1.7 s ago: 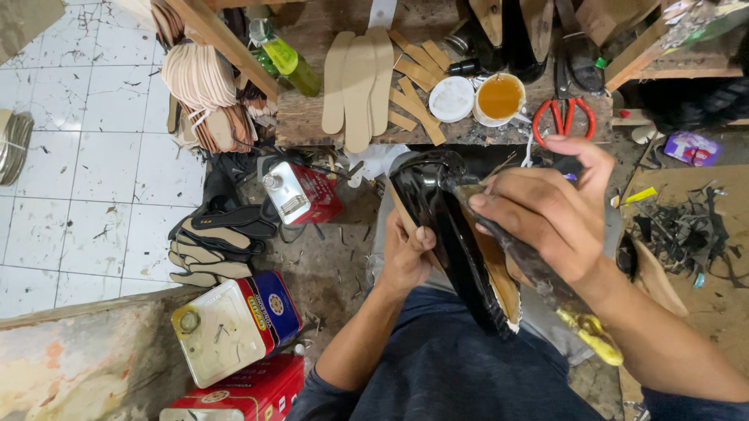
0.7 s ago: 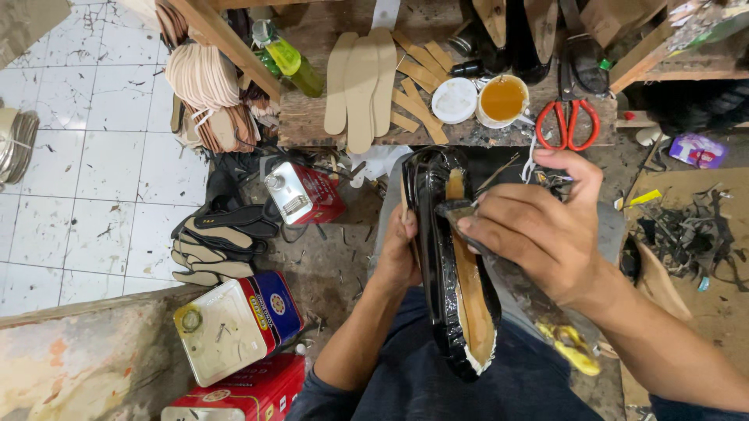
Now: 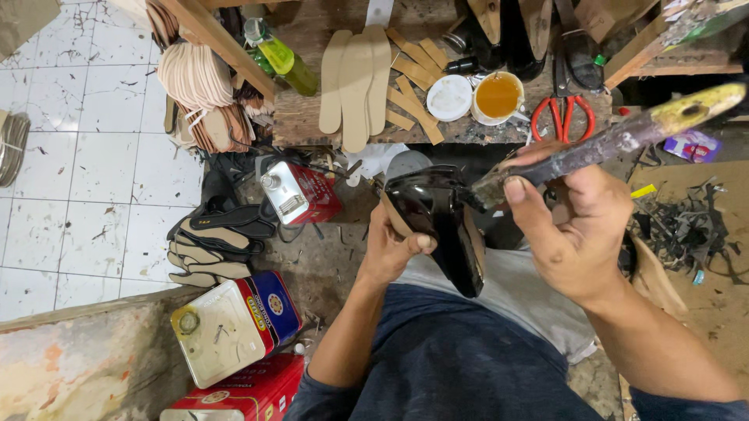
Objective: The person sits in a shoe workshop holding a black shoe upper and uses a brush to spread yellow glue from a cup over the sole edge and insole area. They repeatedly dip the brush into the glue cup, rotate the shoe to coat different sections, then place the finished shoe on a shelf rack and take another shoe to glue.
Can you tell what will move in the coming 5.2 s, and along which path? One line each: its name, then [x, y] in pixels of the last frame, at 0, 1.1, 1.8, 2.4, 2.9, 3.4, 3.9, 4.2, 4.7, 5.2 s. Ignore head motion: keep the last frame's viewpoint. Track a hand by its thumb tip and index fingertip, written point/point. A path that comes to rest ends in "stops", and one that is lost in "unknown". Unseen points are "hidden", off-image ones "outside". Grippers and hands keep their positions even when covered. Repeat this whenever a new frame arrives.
glossy black shoe on a last: [440, 228] [447, 240] [418, 230] [406, 238] [403, 235] [431, 214] [438, 220] [440, 222] [435, 214] [431, 211]
glue brush with yellow-tipped handle: [603, 143] [572, 238] [616, 221] [528, 90] [531, 86] [514, 198] [538, 192] [541, 197] [514, 227] [501, 232]
left hand: [428, 241]/[425, 200] [412, 239]/[424, 192] [375, 205]/[450, 205] [365, 220]/[406, 207] [368, 218]/[405, 202] [398, 204]/[413, 164] [403, 220]/[414, 164] [407, 217]/[415, 165] [397, 209]/[413, 162] [396, 199]/[406, 161]
right hand: [515, 181]/[520, 167] [480, 210]/[483, 196] [581, 243]/[570, 220] [513, 106]/[522, 98] [520, 109]/[537, 104] [467, 189]/[473, 164] [478, 178]/[487, 161] [475, 181]/[488, 161] [469, 207]/[467, 196] [472, 227]/[461, 207]

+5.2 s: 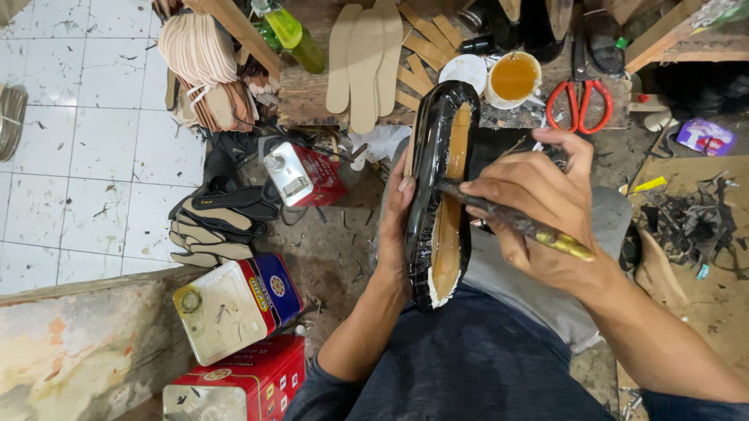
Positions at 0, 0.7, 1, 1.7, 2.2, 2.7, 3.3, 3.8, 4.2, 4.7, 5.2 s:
glossy black shoe on a last: [441, 195] [438, 193] [427, 190] [407, 200] [529, 223] [600, 107] outside outside stops
glue brush with yellow-tipped handle: [513, 219] [516, 217] [497, 231] [685, 218] [588, 178] [650, 189] [612, 249] [597, 231] [594, 238] [609, 264] [644, 245]
glossy black shoe on a last: hidden hidden hidden hidden outside outside outside outside outside outside [527, 149]
left hand: [406, 182]/[415, 143] [398, 169]/[440, 152] [388, 162]/[441, 165] [402, 172]/[453, 174] [480, 217]/[471, 178] [474, 168]/[466, 130] outside outside outside outside [450, 135]/[471, 134]
right hand: [483, 213]/[473, 192] [473, 202]/[466, 192] [464, 238]/[458, 222] [670, 234]/[653, 212] [556, 174]/[561, 143] [602, 187]/[659, 155] [575, 239]/[629, 220] [563, 222]/[609, 197] [560, 231]/[597, 206] [574, 250]/[613, 229] [581, 242]/[675, 218]

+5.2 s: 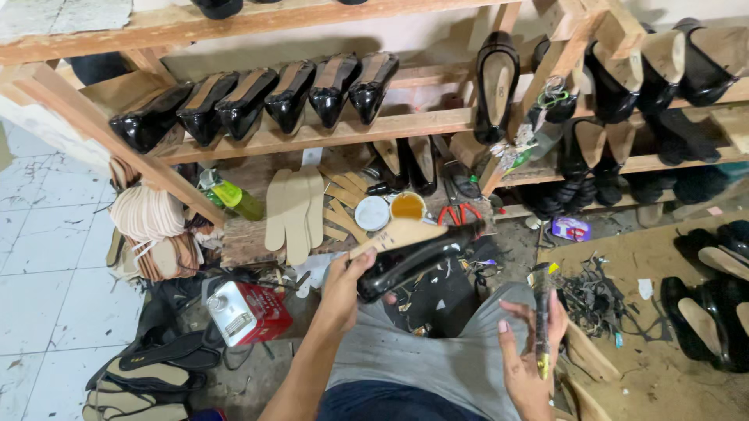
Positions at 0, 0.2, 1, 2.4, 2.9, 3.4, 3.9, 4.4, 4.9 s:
glue brush with yellow-tipped handle: [542, 319] [517, 311] [483, 242] [485, 217] [463, 277] [459, 273] [439, 318] [450, 315] [437, 372]
glossy black shoe on a last: [414, 255] [412, 310] [345, 279] [335, 279] [342, 265] [338, 267] [339, 264] [344, 265] [338, 263]
left hand: [371, 254]/[389, 251] [361, 288]/[382, 292] [326, 286]/[340, 253] [319, 299]/[338, 254] [332, 297]/[344, 242] [334, 301]/[348, 241] [330, 294]/[344, 242] [337, 295]/[350, 242] [330, 290]/[346, 237]
right hand: [498, 327]/[553, 292] [465, 343]/[540, 289] [450, 243]/[464, 219] [444, 240]/[446, 222] [409, 264]/[411, 247] [406, 257]/[407, 244] [397, 300]/[392, 279] [399, 280]/[395, 271] [406, 326]/[390, 312]

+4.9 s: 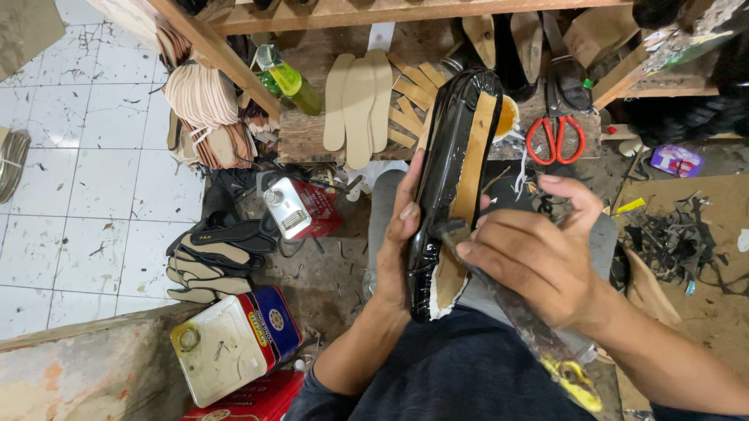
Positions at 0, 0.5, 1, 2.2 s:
glue brush with yellow-tipped handle: [517, 313] [517, 304] [511, 322] [559, 160]
left hand: [406, 211]/[422, 149] [409, 206]/[417, 151] [410, 196]/[416, 148] [420, 207]/[431, 152]
right hand: [485, 259]/[470, 243] [483, 258]/[467, 239] [471, 270]/[455, 255] [496, 200]/[491, 185]

